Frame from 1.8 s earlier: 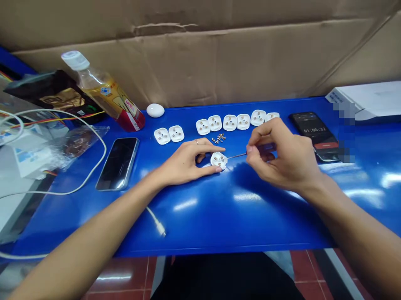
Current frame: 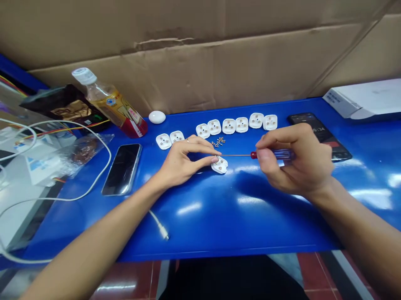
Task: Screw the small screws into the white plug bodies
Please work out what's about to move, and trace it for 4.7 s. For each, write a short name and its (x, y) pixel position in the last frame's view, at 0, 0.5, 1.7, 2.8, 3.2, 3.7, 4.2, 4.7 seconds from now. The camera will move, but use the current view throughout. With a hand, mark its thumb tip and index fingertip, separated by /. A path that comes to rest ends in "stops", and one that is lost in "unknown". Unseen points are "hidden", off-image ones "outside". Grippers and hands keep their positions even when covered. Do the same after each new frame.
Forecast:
screwdriver with red and clear handle: (254, 155) (249, 155) (248, 159) (248, 159) (248, 160) (247, 157) stops
left hand: (221, 161)/(222, 156) (216, 157)/(219, 157) (222, 175)/(224, 157) (221, 175)/(223, 156) (222, 174)/(224, 156) stops
right hand: (259, 150)/(255, 150) (250, 152)/(246, 151) (251, 157)/(248, 157) (252, 157)/(247, 157) (249, 156)/(246, 154) (245, 157)/(243, 150) (247, 150)/(248, 148) (247, 149)/(245, 147)

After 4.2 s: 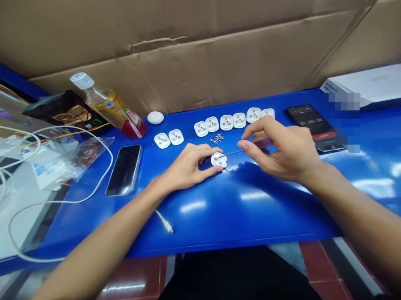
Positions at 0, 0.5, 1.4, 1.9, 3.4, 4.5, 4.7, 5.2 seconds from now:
screwdriver with red and clear handle: (247, 148) (245, 150) (244, 148) (244, 147) (241, 149) (241, 137) stops
left hand: (224, 168)/(226, 153) (223, 168)/(225, 153) (223, 169)/(226, 153) (223, 168)/(225, 152) (225, 171)/(226, 159) (220, 168)/(220, 150) (221, 165)/(219, 148) (215, 146)/(213, 139)
right hand: (243, 144)/(244, 142) (244, 143)/(242, 141) (242, 145)/(241, 140) (243, 148)/(241, 143) (238, 153)/(239, 148) (239, 137)/(241, 137) (239, 137)/(240, 137) (243, 137)/(242, 141)

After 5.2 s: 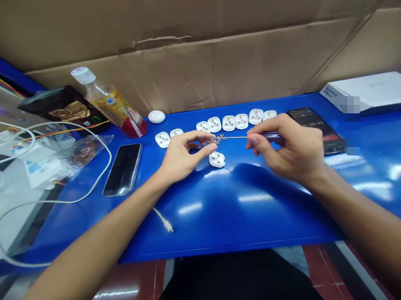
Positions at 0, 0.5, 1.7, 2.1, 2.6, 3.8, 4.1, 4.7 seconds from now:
screwdriver with red and clear handle: (250, 137) (248, 138) (253, 141) (256, 150) (250, 157) stops
left hand: (219, 145)/(216, 138) (217, 142)/(215, 138) (219, 148)/(220, 137) (226, 172)/(225, 148) (227, 172)/(226, 155) stops
right hand: (249, 136)/(248, 140) (248, 138)/(248, 142) (247, 145)/(252, 141) (253, 149)/(258, 152) (249, 157)/(252, 159) (248, 156)/(243, 151) (246, 157)/(244, 154) (246, 155)/(241, 147)

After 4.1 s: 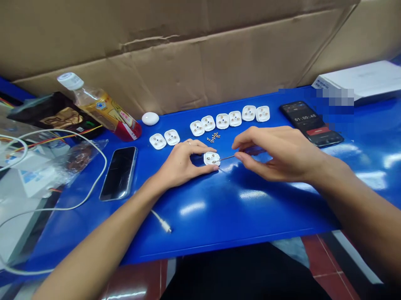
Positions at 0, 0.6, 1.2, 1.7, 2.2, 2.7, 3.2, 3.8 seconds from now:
right hand: (237, 155)/(236, 152) (237, 153)/(232, 145) (234, 153)/(232, 148) (234, 156)/(230, 146) (237, 154)/(233, 147) (236, 156)/(233, 151) (235, 156)/(233, 151) (234, 159)/(236, 156)

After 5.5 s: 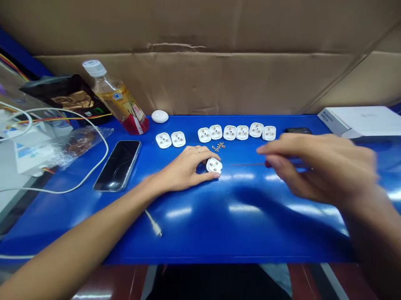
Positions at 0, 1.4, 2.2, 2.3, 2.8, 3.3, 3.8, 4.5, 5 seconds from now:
screwdriver with red and clear handle: (268, 164) (251, 155) (254, 154) (254, 154) (254, 158) (253, 157) (250, 159) stops
left hand: (222, 176)/(222, 163) (219, 154)/(216, 149) (218, 158)/(217, 154) (219, 158)/(217, 154) (218, 161)/(220, 154) (220, 172)/(223, 152) (218, 177)/(220, 159) stops
right hand: (259, 160)/(253, 153) (256, 158)/(242, 160) (253, 153)/(256, 155) (253, 154)/(257, 156) (252, 163)/(255, 161) (254, 160)/(255, 160) (251, 163)/(250, 163) stops

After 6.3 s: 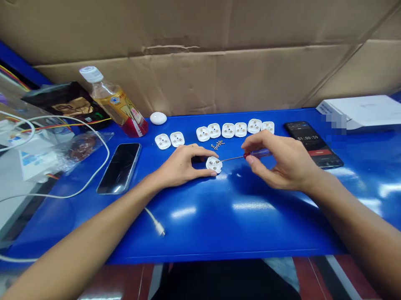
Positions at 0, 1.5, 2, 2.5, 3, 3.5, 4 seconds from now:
screwdriver with red and clear handle: (247, 156) (246, 157) (245, 156) (246, 155) (246, 156) (243, 156) (240, 150)
left hand: (218, 175)/(220, 157) (219, 174)/(220, 157) (219, 174)/(220, 158) (218, 174)/(219, 157) (218, 174)/(220, 157) (219, 173)/(220, 157) (210, 168)/(218, 151)
right hand: (247, 158)/(244, 154) (244, 155)/(243, 149) (245, 157)/(240, 148) (245, 160)/(240, 150) (242, 160)/(242, 156) (240, 159)/(239, 161) (233, 145)/(236, 151)

